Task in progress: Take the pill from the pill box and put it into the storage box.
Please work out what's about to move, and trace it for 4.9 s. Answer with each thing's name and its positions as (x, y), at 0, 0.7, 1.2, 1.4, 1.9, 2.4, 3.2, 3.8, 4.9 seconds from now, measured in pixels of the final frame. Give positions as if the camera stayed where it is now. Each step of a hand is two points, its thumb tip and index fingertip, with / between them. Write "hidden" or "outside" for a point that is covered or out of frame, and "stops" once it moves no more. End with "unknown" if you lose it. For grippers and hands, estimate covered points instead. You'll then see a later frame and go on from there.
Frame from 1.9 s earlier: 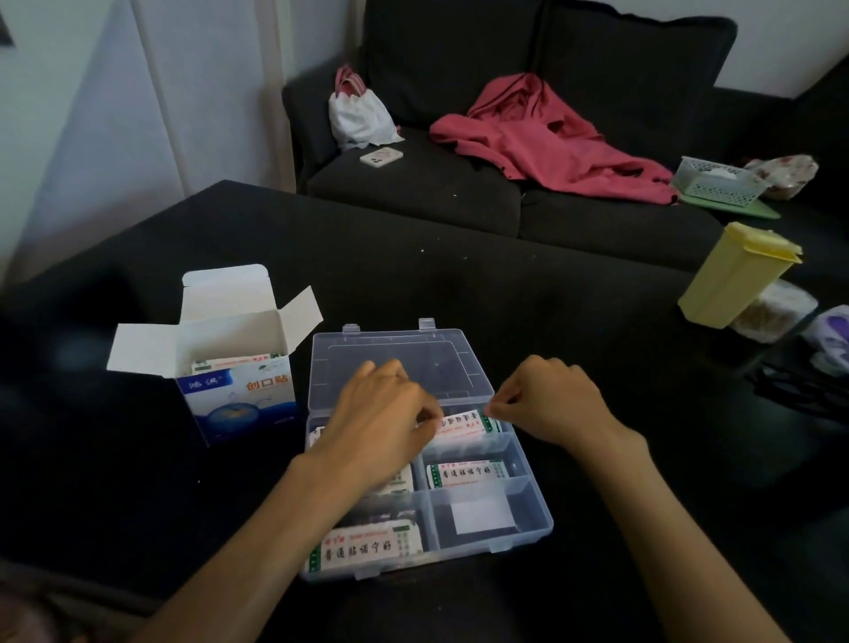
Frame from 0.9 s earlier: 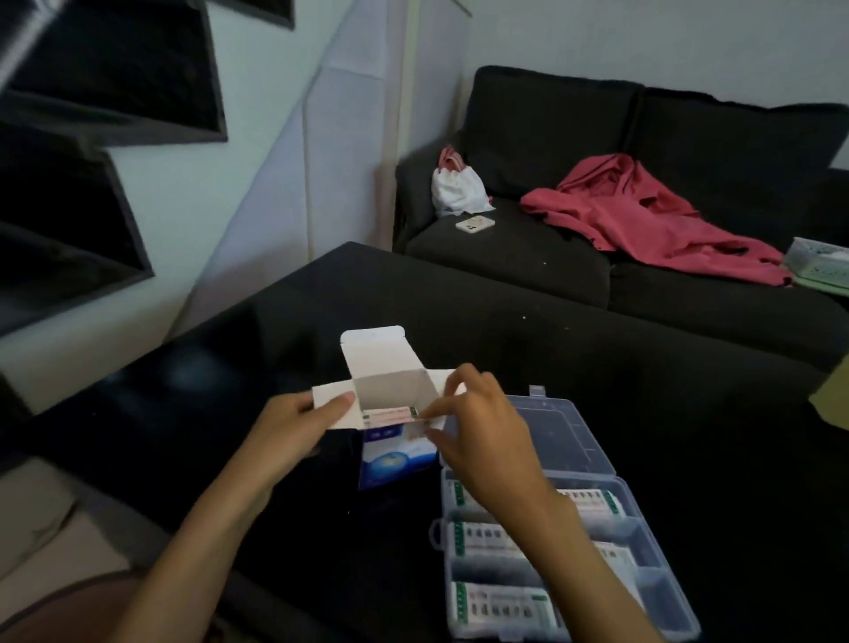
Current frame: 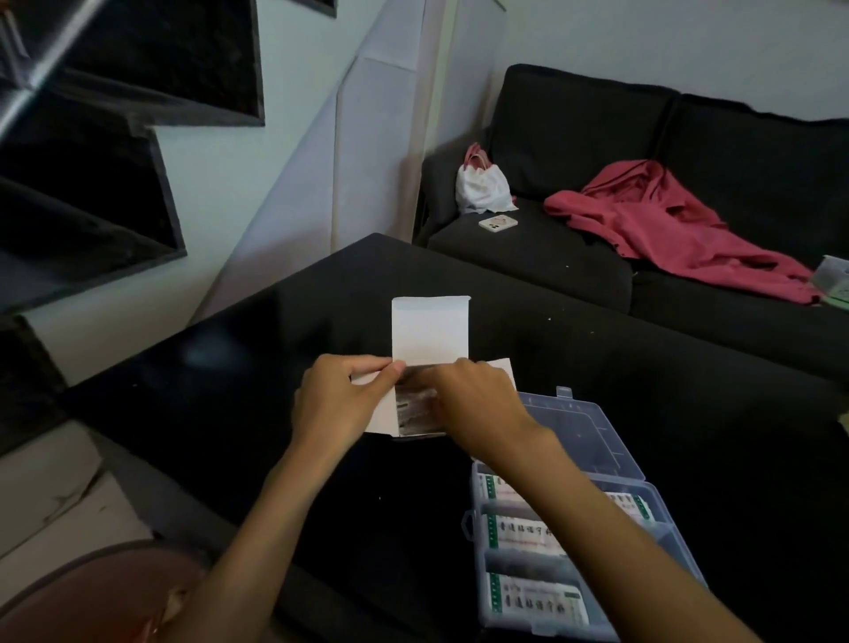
bunch of wrapped bandages: hidden (457, 349) (567, 417) (617, 427) (641, 457) (635, 459) (627, 549) stops
left hand: (401, 358)/(399, 360) (383, 349)/(372, 335) (557, 397)/(562, 413) (596, 439)/(606, 436) (619, 472)/(635, 448) (617, 476)/(624, 444) (621, 533)/(617, 512) (621, 525)/(633, 516) (385, 381)/(387, 370)
right hand: (414, 396)/(394, 371) (460, 354)/(457, 350) (567, 420)/(549, 425) (618, 431)/(602, 431) (662, 464)/(644, 454) (665, 457)/(648, 440) (636, 535)/(615, 528) (634, 530)/(631, 514) (454, 417)/(437, 355)

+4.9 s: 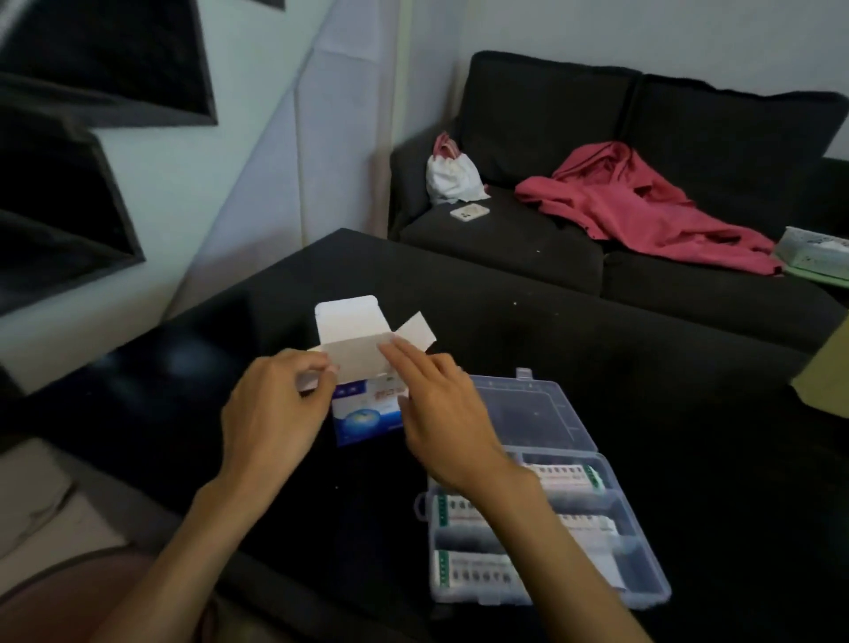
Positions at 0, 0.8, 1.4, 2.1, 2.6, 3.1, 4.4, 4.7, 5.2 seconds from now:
blue and white cardboard box: (362, 377) (380, 389) (377, 375) (379, 391) stops
bunch of wrapped bandages: hidden hidden hidden (376, 371) (414, 328) (517, 411) (541, 409) (539, 406) (549, 396)
left hand: (329, 371)/(332, 360) (361, 365)/(365, 366) (352, 349)/(354, 356) (335, 363)/(321, 333) (322, 323)/(311, 305) (510, 415)/(518, 395) (528, 409)/(540, 392) (529, 406)/(539, 387) (545, 396)/(559, 387)
right hand: (399, 402)/(380, 342) (389, 408)/(383, 396) (368, 401)/(374, 395) (382, 361)/(374, 349) (419, 331)/(410, 336) (518, 413)/(509, 421) (548, 406)/(544, 392) (550, 407)/(558, 385) (548, 404)/(542, 378)

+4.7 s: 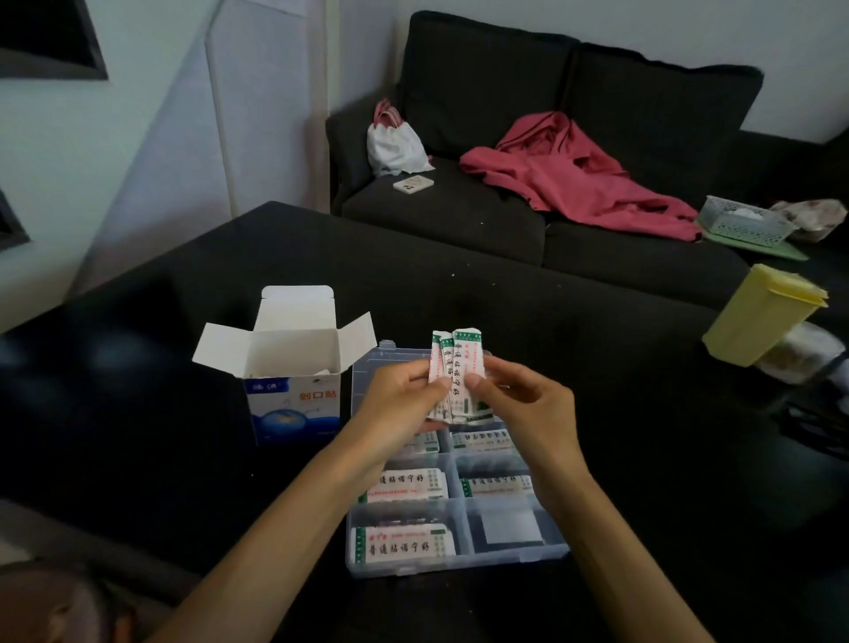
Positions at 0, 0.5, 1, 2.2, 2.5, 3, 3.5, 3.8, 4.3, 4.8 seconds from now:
clear plastic compartment box: (448, 457) (448, 457) (448, 457) (448, 457) (448, 457) (448, 436) stops
bunch of wrapped bandages: (458, 375) (466, 364) (496, 435) (495, 482) (498, 482) (493, 460) (498, 459) (493, 458) (485, 459) (485, 459)
left hand: (449, 376)/(461, 356) (464, 364)/(478, 355) (484, 417)/(492, 395) (480, 473)/(492, 461) (501, 499)/(498, 457) (489, 466)/(484, 446) (491, 465)/(485, 443) (489, 469)/(492, 435) (465, 398)/(457, 379) (213, 348)/(206, 336)
right hand: (470, 376)/(477, 353) (468, 373)/(463, 347) (507, 430)/(482, 411) (498, 474)/(497, 458) (519, 474)/(519, 461) (504, 455)/(506, 446) (519, 444)/(535, 429) (502, 451)/(527, 434) (513, 404)/(523, 410) (299, 381)/(297, 356)

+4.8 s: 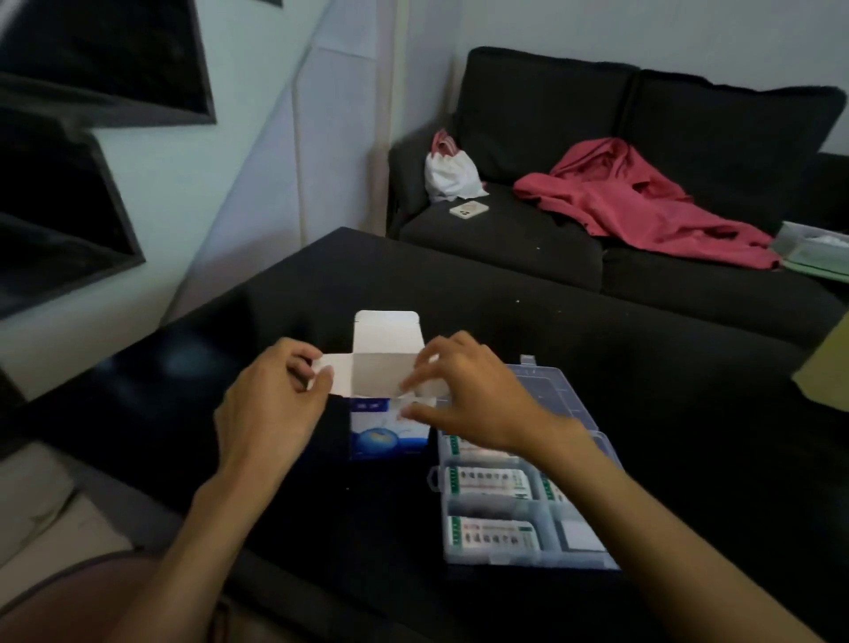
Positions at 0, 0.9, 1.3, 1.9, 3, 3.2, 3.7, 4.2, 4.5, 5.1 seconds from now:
blue and white cardboard box: (387, 390) (399, 385) (396, 379) (391, 375) (395, 369) stops
bunch of wrapped bandages: hidden hidden hidden (387, 401) (540, 427) (546, 432) (552, 424) (534, 419) (510, 409) (513, 411)
few wrapped bandages: hidden hidden hidden hidden hidden hidden hidden (569, 424) (613, 428) (584, 490)
left hand: (325, 368)/(320, 357) (371, 373)/(380, 371) (364, 365)/(368, 358) (355, 386)/(358, 363) (545, 430)/(536, 398) (553, 436)/(545, 408) (546, 427)/(553, 409) (535, 415)/(535, 395) (515, 408)/(516, 388) (521, 411)/(516, 388)
right hand: (401, 402)/(396, 378) (383, 413)/(381, 389) (378, 406)/(376, 389) (387, 393)/(385, 387) (539, 421)/(532, 426) (544, 420)/(539, 423) (561, 415)/(554, 415) (559, 420)/(549, 420) (615, 422)/(596, 405) (578, 479)/(566, 474)

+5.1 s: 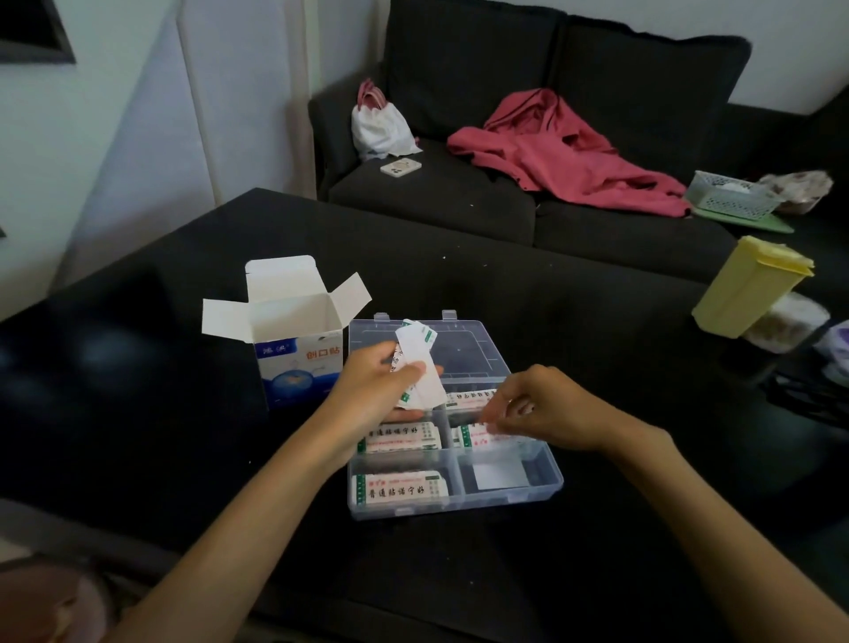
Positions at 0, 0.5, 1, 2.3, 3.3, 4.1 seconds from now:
bunch of wrapped bandages: (418, 365) (430, 371) (446, 367) (462, 374) (446, 371) (409, 345)
green and white wrapped bandage: hidden hidden hidden hidden (470, 375) (497, 375)
left hand: (423, 364)/(422, 341) (443, 371)/(432, 349) (453, 372)/(451, 356) (463, 374)/(476, 367) (470, 386)/(465, 353) (418, 354)/(411, 329)
right hand: (485, 424)/(474, 421) (458, 363)/(462, 367) (486, 380)/(482, 361) (470, 365)/(463, 370) (468, 366)/(464, 356) (496, 365)/(480, 353)

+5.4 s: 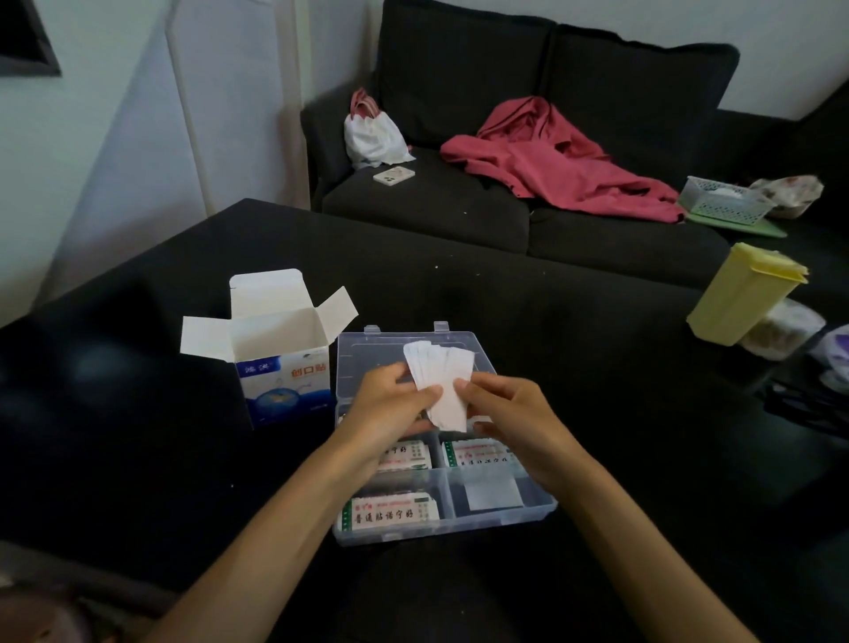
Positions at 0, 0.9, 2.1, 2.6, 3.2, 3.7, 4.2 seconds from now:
bunch of wrapped bandages: (442, 381) (460, 388) (494, 503) stops
left hand: (441, 386)/(435, 360) (446, 397)/(455, 384) (472, 481)/(486, 467) (482, 524)/(488, 476) (481, 525)/(481, 480) (480, 525)/(489, 480) (481, 531)/(492, 493)
right hand: (456, 377)/(441, 381) (506, 396)/(475, 362) (510, 491)/(499, 486) (513, 475)/(494, 468) (532, 490)/(540, 509) (527, 490)/(533, 511) (509, 491)/(496, 474)

